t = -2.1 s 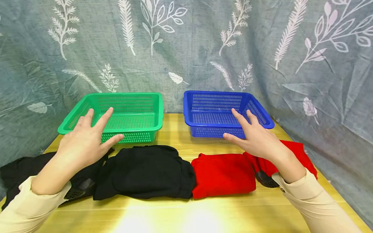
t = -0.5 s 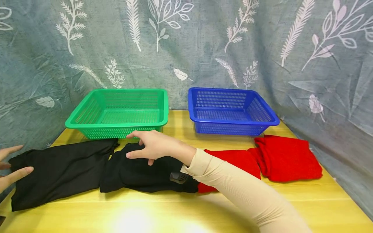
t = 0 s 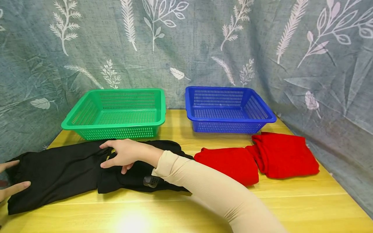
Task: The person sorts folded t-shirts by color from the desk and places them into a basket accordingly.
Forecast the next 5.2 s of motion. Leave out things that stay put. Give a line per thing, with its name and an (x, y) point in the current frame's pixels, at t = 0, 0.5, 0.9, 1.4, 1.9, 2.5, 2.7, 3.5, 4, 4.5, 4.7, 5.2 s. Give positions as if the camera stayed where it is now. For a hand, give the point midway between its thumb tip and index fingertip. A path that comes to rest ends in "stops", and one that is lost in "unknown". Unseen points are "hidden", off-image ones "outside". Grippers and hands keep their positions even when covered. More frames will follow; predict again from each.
smaller folded black t-shirt: (58, 175) (58, 175) (58, 175) (58, 175) (59, 174) (58, 173) (57, 172) (53, 157) (59, 142) (75, 124) (88, 117) (110, 103)
right hand: (107, 155) (98, 156) (85, 162) (82, 164) (79, 161) (81, 157) (81, 156) (81, 142) (89, 129) (105, 112) (114, 106) (134, 93)

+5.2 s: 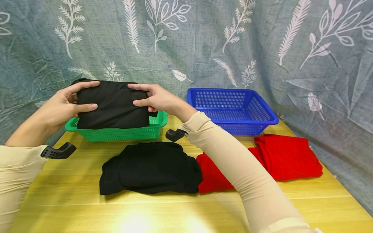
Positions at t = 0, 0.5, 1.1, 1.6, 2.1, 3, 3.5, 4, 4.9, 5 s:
smaller folded black t-shirt: (113, 105) (125, 105) (126, 107) (124, 109) (126, 115) (130, 116) stops
left hand: (107, 95) (121, 96) (121, 100) (119, 103) (113, 109) (119, 108) (126, 113) (130, 129) (133, 153) (133, 154)
right hand: (137, 95) (146, 96) (145, 99) (144, 102) (151, 106) (156, 105) (163, 111) (174, 123) (191, 159) (189, 161)

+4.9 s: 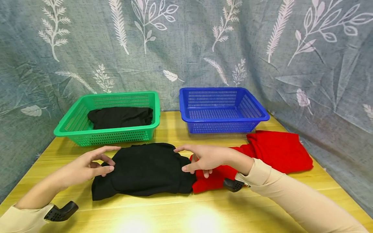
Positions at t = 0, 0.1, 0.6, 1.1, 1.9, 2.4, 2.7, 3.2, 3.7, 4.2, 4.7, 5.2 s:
larger folded black t-shirt: (145, 170) (145, 170) (145, 170) (140, 171) (140, 171) (139, 171) (137, 171) (134, 171) (133, 172) (133, 172) (131, 167) (129, 155)
left hand: (124, 155) (125, 157) (124, 160) (117, 161) (111, 163) (117, 162) (119, 165) (122, 167) (126, 167) (125, 166) (122, 158) (118, 146)
right hand: (183, 159) (182, 161) (174, 164) (169, 163) (176, 156) (169, 156) (164, 158) (158, 162) (157, 162) (157, 161) (158, 156) (159, 143)

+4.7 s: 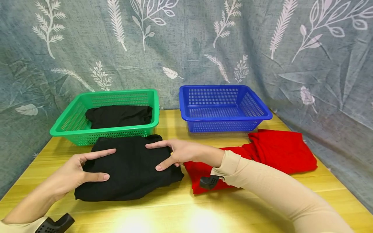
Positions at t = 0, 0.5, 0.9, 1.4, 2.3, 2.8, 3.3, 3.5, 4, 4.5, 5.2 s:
larger folded black t-shirt: (129, 168) (127, 156) (125, 145) (121, 124) (114, 106) (112, 101) (108, 109) (110, 113) (112, 116) stops
left hand: (120, 159) (115, 147) (113, 135) (108, 118) (106, 101) (104, 96) (98, 107) (97, 109) (103, 109) (117, 112) (134, 119)
right hand: (157, 156) (158, 144) (158, 132) (153, 114) (140, 99) (137, 96) (134, 104) (139, 105) (143, 106) (148, 110) (159, 120)

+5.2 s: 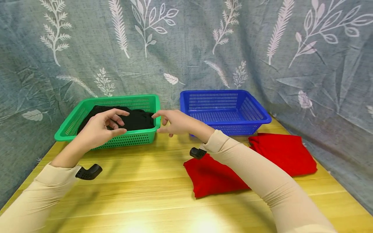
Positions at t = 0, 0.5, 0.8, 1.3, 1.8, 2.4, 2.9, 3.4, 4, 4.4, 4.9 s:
small folded red t-shirt: (217, 175) (217, 175) (217, 175) (217, 175) (217, 175) (216, 173) (202, 175) stops
left hand: (136, 123) (161, 139) (176, 147) (198, 167) (208, 178) (204, 179) (191, 178) (185, 172) (190, 171) (192, 170) (195, 171)
right hand: (160, 124) (185, 132) (206, 141) (234, 156) (242, 159) (236, 165) (229, 169) (231, 162) (225, 167) (224, 168) (222, 169)

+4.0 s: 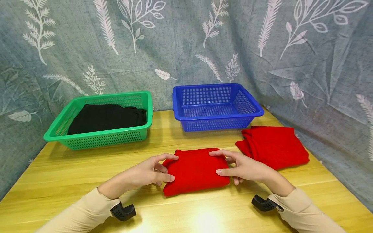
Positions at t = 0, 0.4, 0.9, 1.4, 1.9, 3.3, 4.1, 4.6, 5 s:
small folded red t-shirt: (196, 171) (196, 171) (196, 172) (196, 173) (197, 169) (214, 105) (216, 100) (218, 101) (218, 105)
left hand: (181, 167) (184, 166) (187, 167) (187, 168) (188, 164) (204, 103) (207, 99) (207, 101) (203, 102)
right hand: (217, 161) (216, 163) (215, 164) (215, 165) (217, 160) (233, 97) (233, 94) (235, 95) (237, 94)

